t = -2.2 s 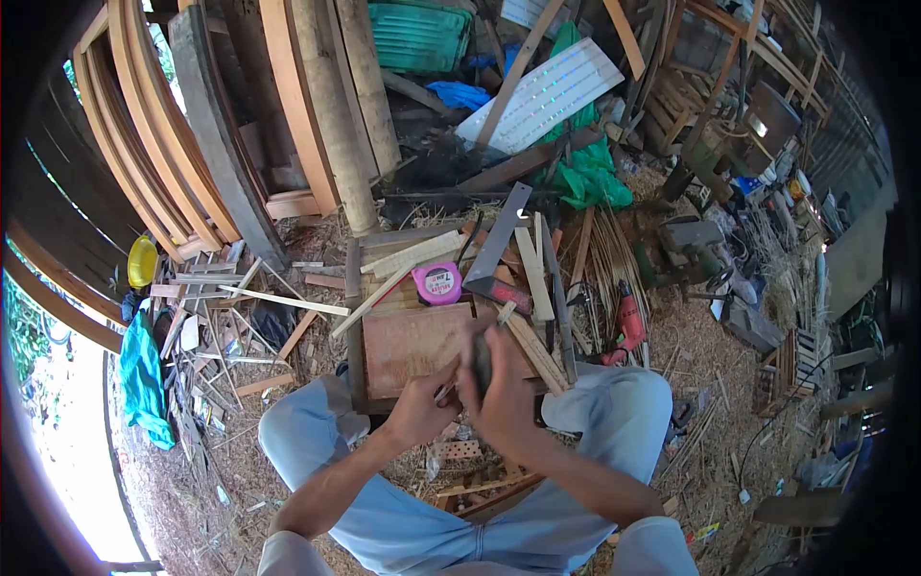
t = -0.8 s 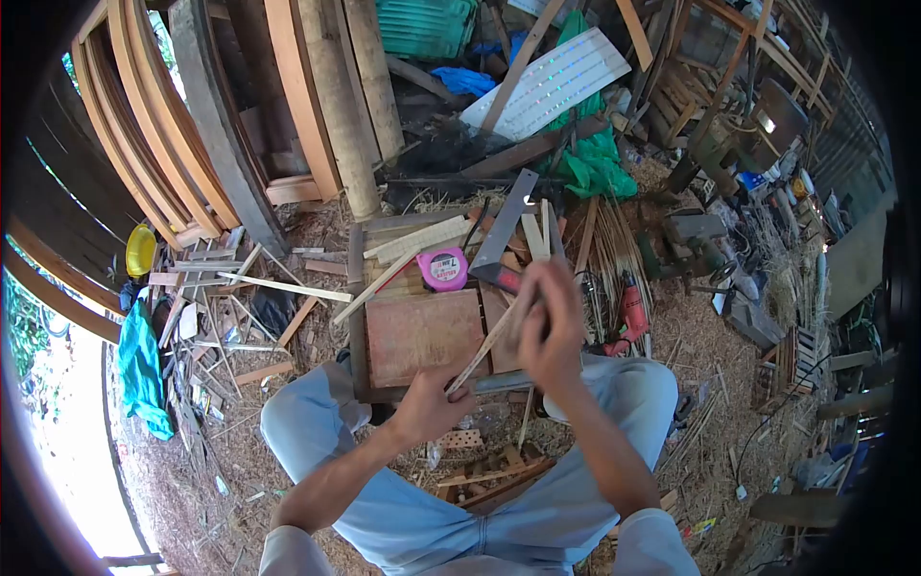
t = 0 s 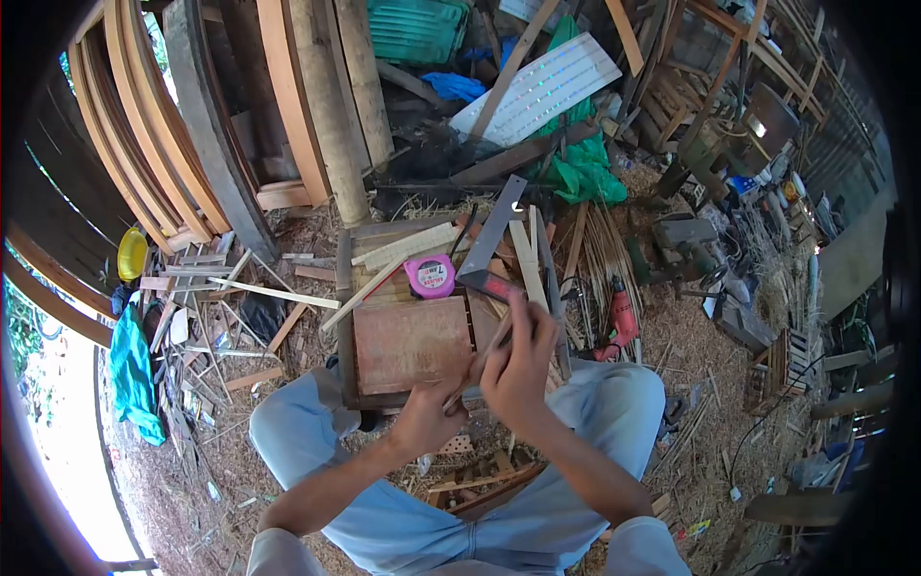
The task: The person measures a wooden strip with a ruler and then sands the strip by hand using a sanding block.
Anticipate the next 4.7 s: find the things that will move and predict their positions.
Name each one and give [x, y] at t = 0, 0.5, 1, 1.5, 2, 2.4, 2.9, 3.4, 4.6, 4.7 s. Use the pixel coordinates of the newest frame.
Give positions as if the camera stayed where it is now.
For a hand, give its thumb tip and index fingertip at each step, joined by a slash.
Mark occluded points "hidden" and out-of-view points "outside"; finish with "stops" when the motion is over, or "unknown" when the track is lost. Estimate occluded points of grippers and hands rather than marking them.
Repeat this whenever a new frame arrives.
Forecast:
thin pale wooden strip with small holes: [482, 360] [480, 350] [480, 360] [417, 300] [396, 308] [384, 325] [385, 323] [388, 324] [399, 359] [396, 368]
dark sanding block: [511, 331] [517, 331] [552, 281] [494, 335] [476, 375] [471, 369] [485, 345] [471, 320] [427, 338] [411, 363]
left hand: [463, 393]/[465, 381] [464, 397]/[466, 379] [459, 407]/[468, 377] [410, 321]/[426, 317] [399, 312]/[395, 304] [329, 286]/[341, 283] [342, 299]/[329, 277] [366, 323]/[345, 301] [383, 354]/[376, 363] [388, 353]/[379, 363]
right hand: [512, 338]/[518, 291] [511, 334]/[533, 285] [563, 271]/[586, 232] [484, 319]/[476, 320] [447, 381]/[456, 368] [442, 384]/[454, 368] [465, 359]/[471, 315] [459, 322]/[474, 273] [442, 319]/[424, 326] [441, 322]/[424, 328]

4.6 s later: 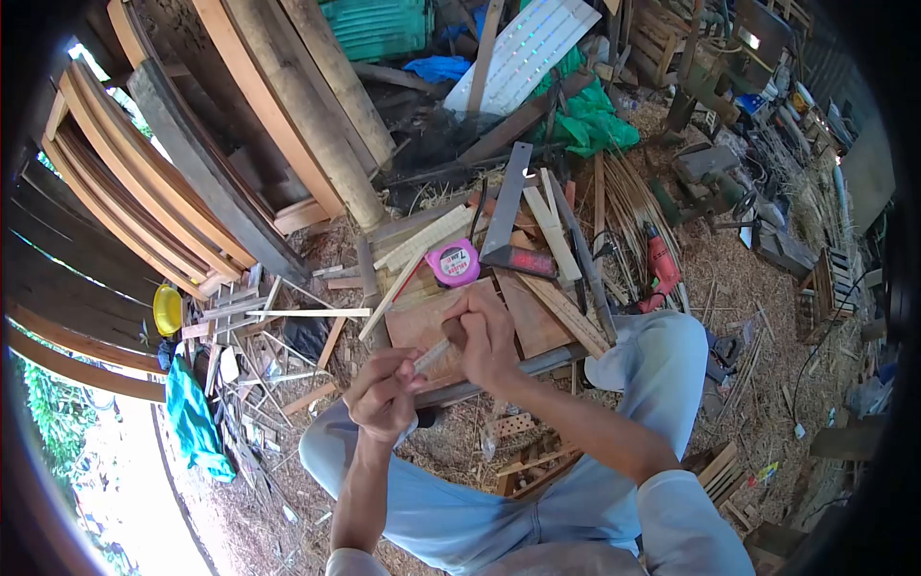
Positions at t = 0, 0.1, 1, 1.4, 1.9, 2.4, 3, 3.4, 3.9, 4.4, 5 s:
thin pale wooden strip with small holes: [427, 359] [426, 368] [423, 333] [414, 338] [389, 360] [400, 350] [380, 338] [422, 342] [416, 352] [415, 360] [415, 348]
dark sanding block: [456, 330] [440, 360] [491, 310] [492, 341] [501, 344] [482, 338] [468, 275] [473, 292] [474, 296] [452, 314] [487, 291]
left hand: [411, 356]/[405, 367] [415, 354]/[408, 366] [369, 310]/[389, 323] [360, 319]/[387, 338] [408, 335]/[410, 345] [463, 348]/[438, 302] [395, 298]/[410, 301] [356, 342]/[402, 355] [322, 349]/[354, 345] [333, 365]/[362, 365] [318, 348]/[349, 351]
right hand: [467, 307]/[451, 318] [462, 312]/[447, 322] [500, 268]/[482, 277] [494, 340]/[471, 282] [510, 330]/[476, 286] [491, 361]/[464, 291] [464, 296]/[499, 220] [463, 304]/[496, 251] [461, 317]/[490, 255] [435, 340]/[472, 274] [482, 307]/[497, 247]

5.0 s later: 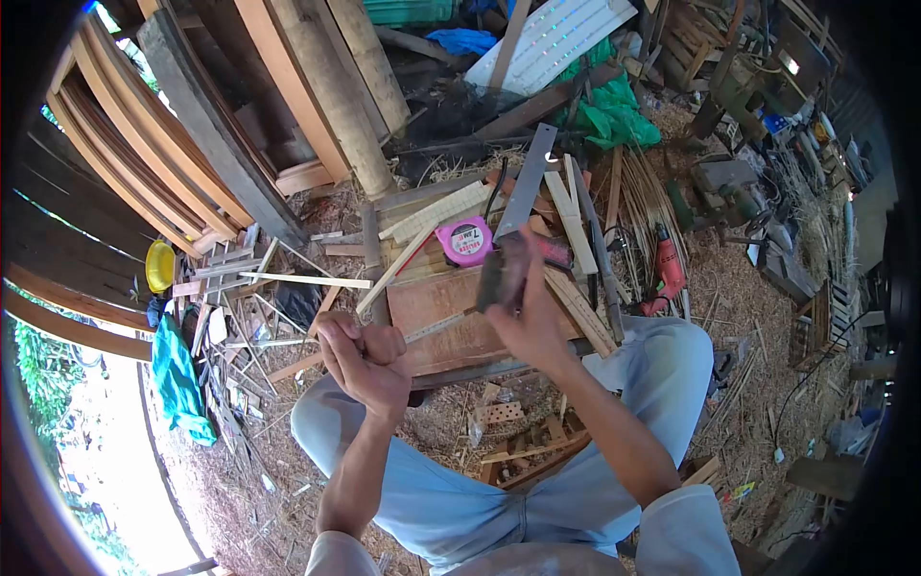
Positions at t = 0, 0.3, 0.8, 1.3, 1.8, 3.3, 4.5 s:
thin pale wooden strip with small holes: [423, 333] [418, 335] [412, 335] [411, 328] [438, 334] [407, 330] [406, 343]
dark sanding block: [502, 276] [480, 322] [485, 313] [459, 305] [466, 311] [514, 322] [438, 334]
left hand: [316, 325]/[350, 330] [322, 322]/[357, 331] [329, 323]/[365, 332] [338, 322]/[371, 334] [362, 350]/[388, 352] [317, 312]/[354, 326] [313, 343]/[343, 351]
right hand: [495, 293]/[519, 231] [492, 304]/[479, 272] [493, 269]/[473, 264] [447, 297]/[458, 254] [458, 305]/[467, 261] [533, 274]/[493, 263] [427, 346]/[427, 325]

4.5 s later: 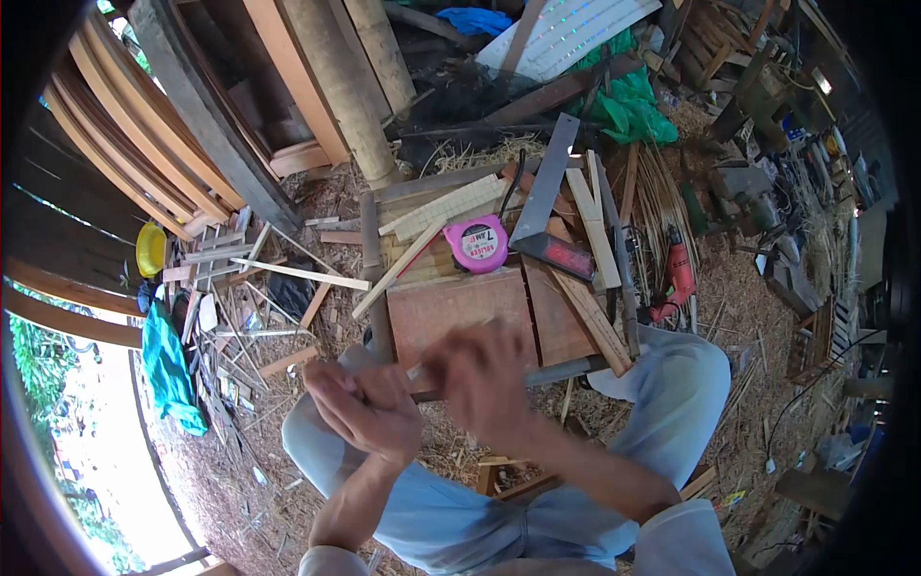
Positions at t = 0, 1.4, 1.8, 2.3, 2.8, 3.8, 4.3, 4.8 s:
thin pale wooden strip with small holes: [413, 373] [414, 358] [413, 360] [452, 373] [422, 364] [439, 366] [416, 356] [410, 362]
dark sanding block: [449, 360] [517, 334] [476, 347] [503, 343] [495, 345] [510, 326] [492, 326] [445, 367]
left hand: [305, 374]/[340, 381] [300, 344]/[343, 353] [304, 348]/[347, 356] [353, 414]/[379, 404] [293, 369]/[328, 374] [303, 372]/[343, 378] [291, 348]/[325, 357] [297, 351]/[335, 357]
right hand: [436, 373]/[436, 350] [544, 290]/[493, 295] [473, 348]/[485, 304] [490, 347]/[497, 307] [479, 350]/[487, 318] [481, 342]/[495, 309] [474, 335]/[481, 309] [447, 375]/[455, 338]

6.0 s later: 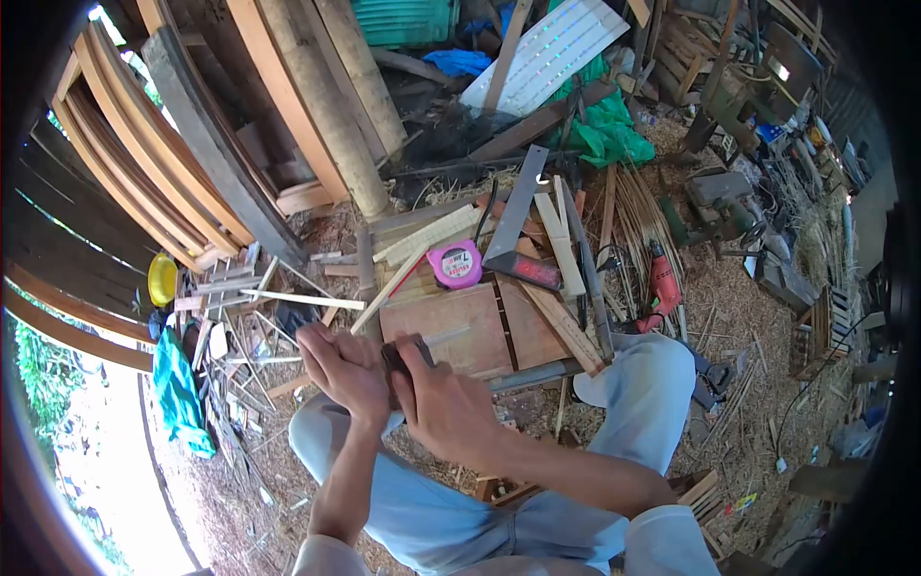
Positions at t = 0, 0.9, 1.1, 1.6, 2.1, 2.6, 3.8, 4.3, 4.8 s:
thin pale wooden strip with small holes: [436, 338] [391, 331] [392, 331] [387, 343] [427, 287] [391, 297] [392, 310] [390, 309] [398, 305]
dark sanding block: [404, 363] [474, 333] [492, 311] [458, 334] stops
left hand: [299, 329]/[327, 336] [296, 285]/[321, 295] [280, 263]/[294, 272] [284, 264]/[288, 271] [414, 329]/[418, 289] [411, 323]/[416, 301] [326, 291]/[341, 288] [304, 292]/[320, 283] [306, 291]/[319, 272]
right hand: [409, 371]/[413, 347] [469, 335]/[477, 315] [482, 320]/[492, 273] [442, 380]/[439, 361] [472, 348]/[481, 339] [461, 360]/[461, 352] [487, 342]/[488, 346] [492, 334]/[492, 338] [493, 333]/[498, 318]

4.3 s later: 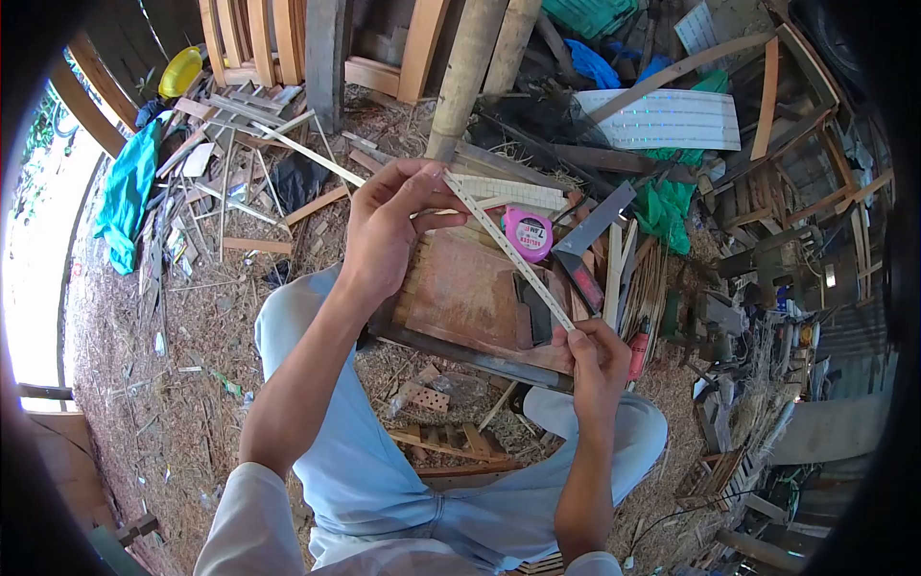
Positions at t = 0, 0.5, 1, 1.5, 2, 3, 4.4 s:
thin pale wooden strip with small holes: [505, 245] [513, 246] [512, 247] [513, 235] [464, 231] [446, 188] [476, 264]
left hand: [429, 165]/[446, 167] [436, 166]/[452, 156] [443, 173]/[445, 151] [544, 286]/[543, 267] [439, 169]/[447, 166] [432, 147]/[449, 153] [455, 232]/[456, 217]
right hand: [572, 326]/[563, 328] [565, 324]/[578, 313] [563, 322]/[575, 311] [542, 317]/[552, 308] [496, 321]/[497, 313] [516, 181]/[502, 167] [532, 313]/[563, 267]

